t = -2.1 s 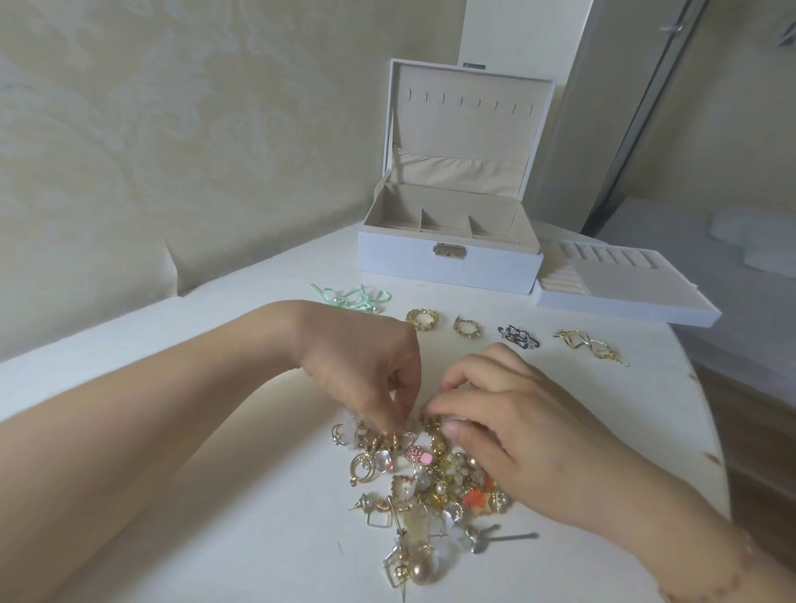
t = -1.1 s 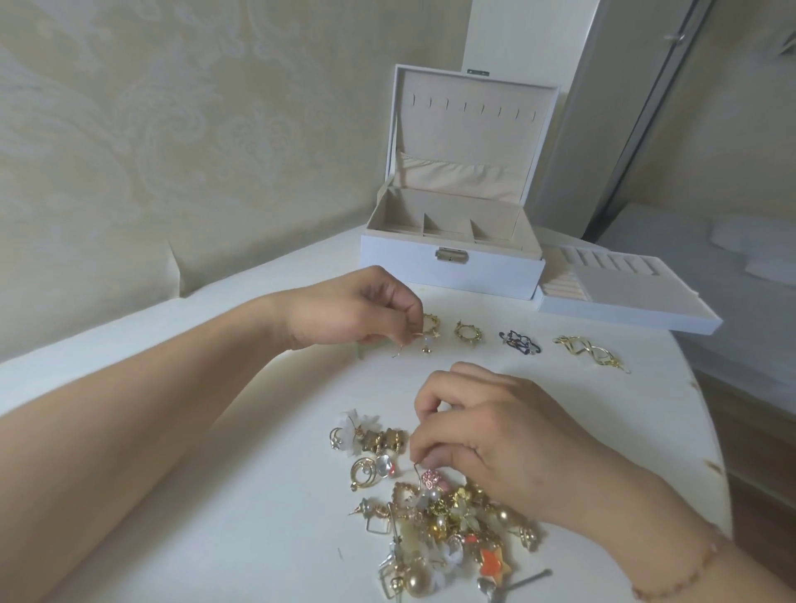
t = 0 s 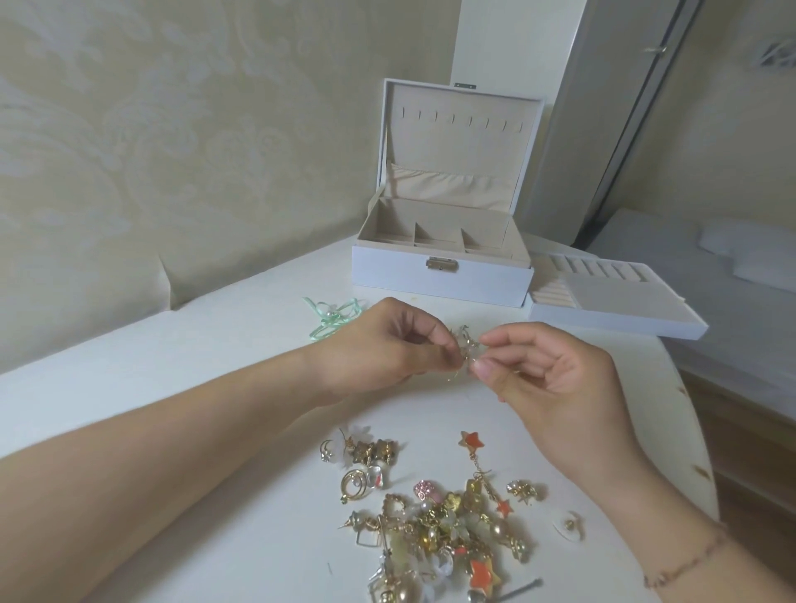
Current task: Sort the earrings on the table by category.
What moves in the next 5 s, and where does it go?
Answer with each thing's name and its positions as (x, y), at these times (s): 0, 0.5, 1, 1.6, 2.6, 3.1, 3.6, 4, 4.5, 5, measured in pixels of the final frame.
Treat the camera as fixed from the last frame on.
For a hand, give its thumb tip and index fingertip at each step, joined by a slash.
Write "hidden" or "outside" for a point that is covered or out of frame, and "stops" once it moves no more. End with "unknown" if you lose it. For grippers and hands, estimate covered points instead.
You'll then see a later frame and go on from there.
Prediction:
small gold star hook earring: (463, 358) (460, 371) (454, 364) (446, 396) (465, 401) (648, 343) (630, 362) (629, 363) (637, 370) (637, 370)
small gold star hook earring: (470, 347) (462, 374) (454, 397) (449, 396) (466, 400) hidden hidden hidden (661, 386) (661, 386)
left hand: (460, 361)/(460, 370) (455, 366)/(460, 369) (448, 365)/(444, 377) (431, 391)/(441, 366) (455, 397)/(459, 385) (449, 392)/(454, 385) (448, 393)/(452, 388) (439, 387)/(450, 381) (429, 358)/(423, 371) (434, 367)/(422, 381)
right hand: (472, 364)/(480, 344) (464, 382)/(469, 382) (483, 364)/(486, 362) (453, 400)/(451, 382) (471, 394)/(465, 399) (658, 356)/(656, 368) (645, 378)/(624, 349) (635, 372)/(618, 359) (476, 451)/(452, 430) (472, 450)/(453, 430)

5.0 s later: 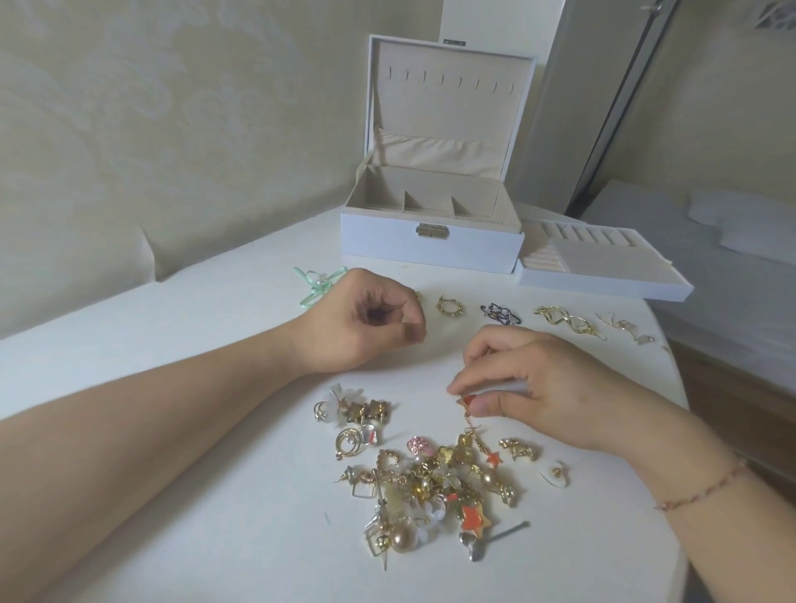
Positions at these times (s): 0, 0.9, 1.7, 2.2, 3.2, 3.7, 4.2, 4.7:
orange star chain earring: (474, 428) (479, 428) (437, 360) (439, 367) (435, 380) (441, 398) (431, 405) (433, 372)
orange star chain earring: (470, 516) (470, 516) (472, 520) (464, 503) (504, 395) (538, 350) (552, 351) (489, 390)
pearl heart earring: hidden hidden hidden hidden hidden hidden (402, 422) (413, 389)
pale green flower hook earring: hidden hidden hidden hidden hidden (472, 411) (478, 394) (472, 386)
left hand: (425, 329)/(413, 344) (433, 376)/(440, 384) (446, 343)/(448, 348) (452, 348)/(448, 355) (436, 370)/(439, 382) (439, 387)/(435, 403) (454, 395)/(446, 407) (450, 344)/(441, 361)
right hand: (463, 408)/(445, 389) (478, 408)/(471, 399) (485, 535)/(461, 521) (473, 496)/(456, 495) (510, 362)/(493, 375) (536, 328)/(522, 323) (568, 323)/(563, 321) (482, 392)/(510, 383)

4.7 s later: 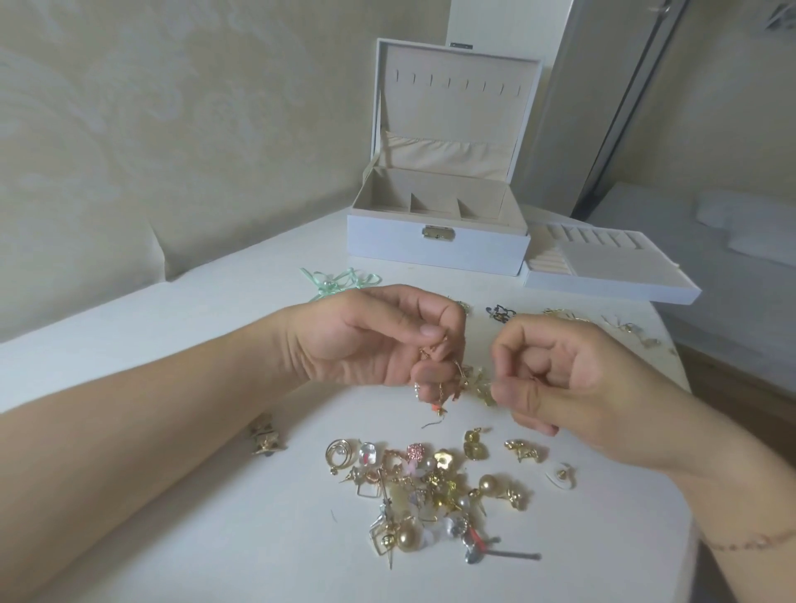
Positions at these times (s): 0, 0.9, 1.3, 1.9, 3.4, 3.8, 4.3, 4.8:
orange star chain earring: (439, 373) (442, 365) (419, 422) (381, 413) (444, 287) (474, 312) (454, 329) (442, 338)
orange star chain earring: (495, 392) (492, 385) (495, 425) hidden (502, 392) (519, 379) (520, 386) (557, 347)
pearl heart earring: (419, 389) (421, 376) (399, 402) hidden (468, 315) (496, 307) (491, 319) (436, 410)
left hand: (456, 345)/(447, 362) (459, 335)/(450, 350) (436, 401)/(436, 409) (440, 353)/(434, 365) (468, 229)/(469, 242) (467, 294)/(485, 305) (467, 320)/(469, 331) (454, 332)/(456, 346)
right hand: (488, 393)/(516, 384) (490, 374)/(473, 375) (502, 421)/(485, 421) (527, 348)/(479, 345) (493, 329)/(482, 379) (514, 312)/(510, 363) (506, 320)/(490, 360) (504, 324)/(504, 321)

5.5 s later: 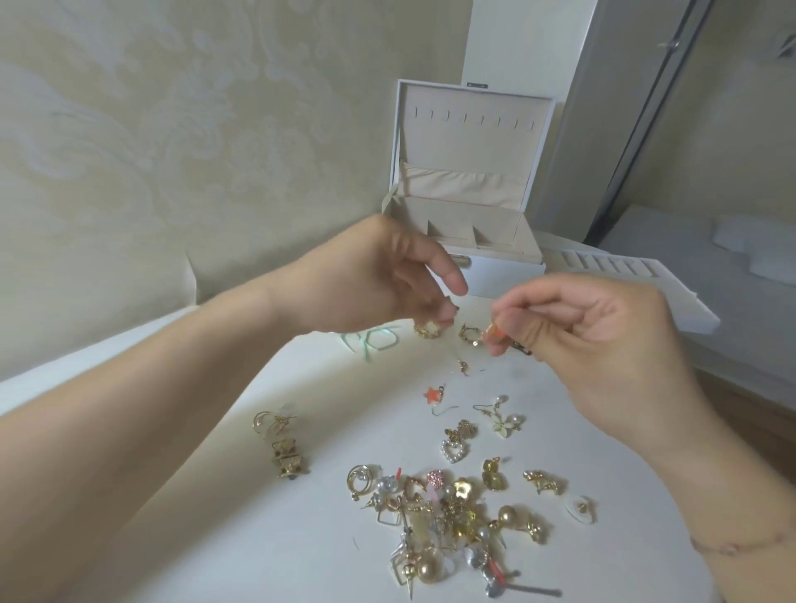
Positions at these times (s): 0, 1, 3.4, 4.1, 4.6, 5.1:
orange star chain earring: (443, 367) (423, 310) (343, 393) stops
orange star chain earring: (483, 341) (421, 299) (362, 396) stops
white flower earring: (280, 423) (280, 423) hidden (356, 425) (366, 438) (370, 420)
left hand: (441, 311)/(456, 298) (440, 272)/(438, 262) unknown
right hand: (497, 309)/(492, 308) (452, 266)/(413, 282) unknown

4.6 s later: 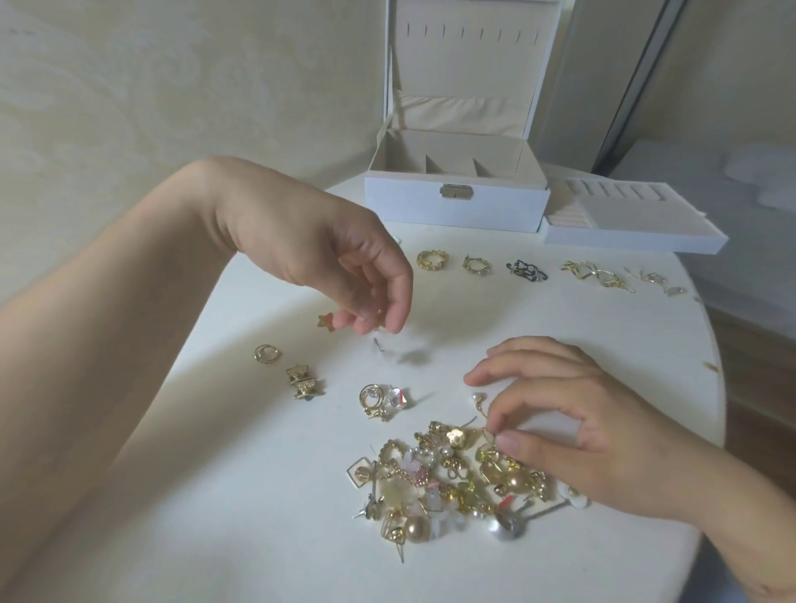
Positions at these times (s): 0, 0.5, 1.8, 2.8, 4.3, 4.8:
white flower earring: (378, 343) (380, 331) (460, 276) (457, 309) (456, 317) (479, 320)
white flower earring: (445, 523) hidden (479, 285) (467, 313) (470, 315) (484, 317)
chunky dark gold earring pair: (303, 382) (303, 382) (303, 382) (303, 382) hidden (506, 308)
left hand: (401, 318)/(412, 340) (406, 317)/(416, 325) (431, 236)/(458, 218) (396, 314)/(411, 304) (370, 269)/(388, 269) (466, 324)/(488, 296)
right hand: (492, 434)/(490, 436) (428, 529)/(429, 514) (455, 220)/(460, 247) (427, 311)/(428, 304) unknown

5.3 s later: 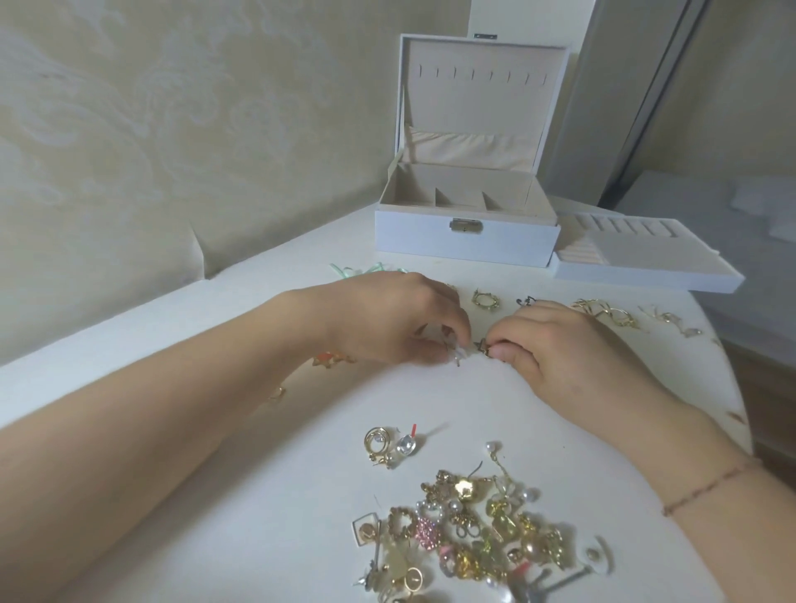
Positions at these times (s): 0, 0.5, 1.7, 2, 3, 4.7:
white flower earring: (455, 349) (422, 340) stops
white flower earring: (460, 352) (432, 342) stops
gold double hoop earring: (378, 440) (378, 440) (322, 381) (291, 394) (299, 408) (555, 337)
gold double hoop earring: (277, 394) (277, 394) (277, 394) (274, 395) (293, 408) (545, 331)
left hand: (448, 354)/(468, 346) (407, 324)/(448, 324) (329, 278)/(337, 277) (306, 264)/(304, 264) (317, 253)/(313, 252) unknown
right hand: (496, 349)/(493, 353) (459, 371)/(448, 350) (302, 357)/(292, 362) (264, 373)/(256, 378) (274, 420)/(271, 418) unknown

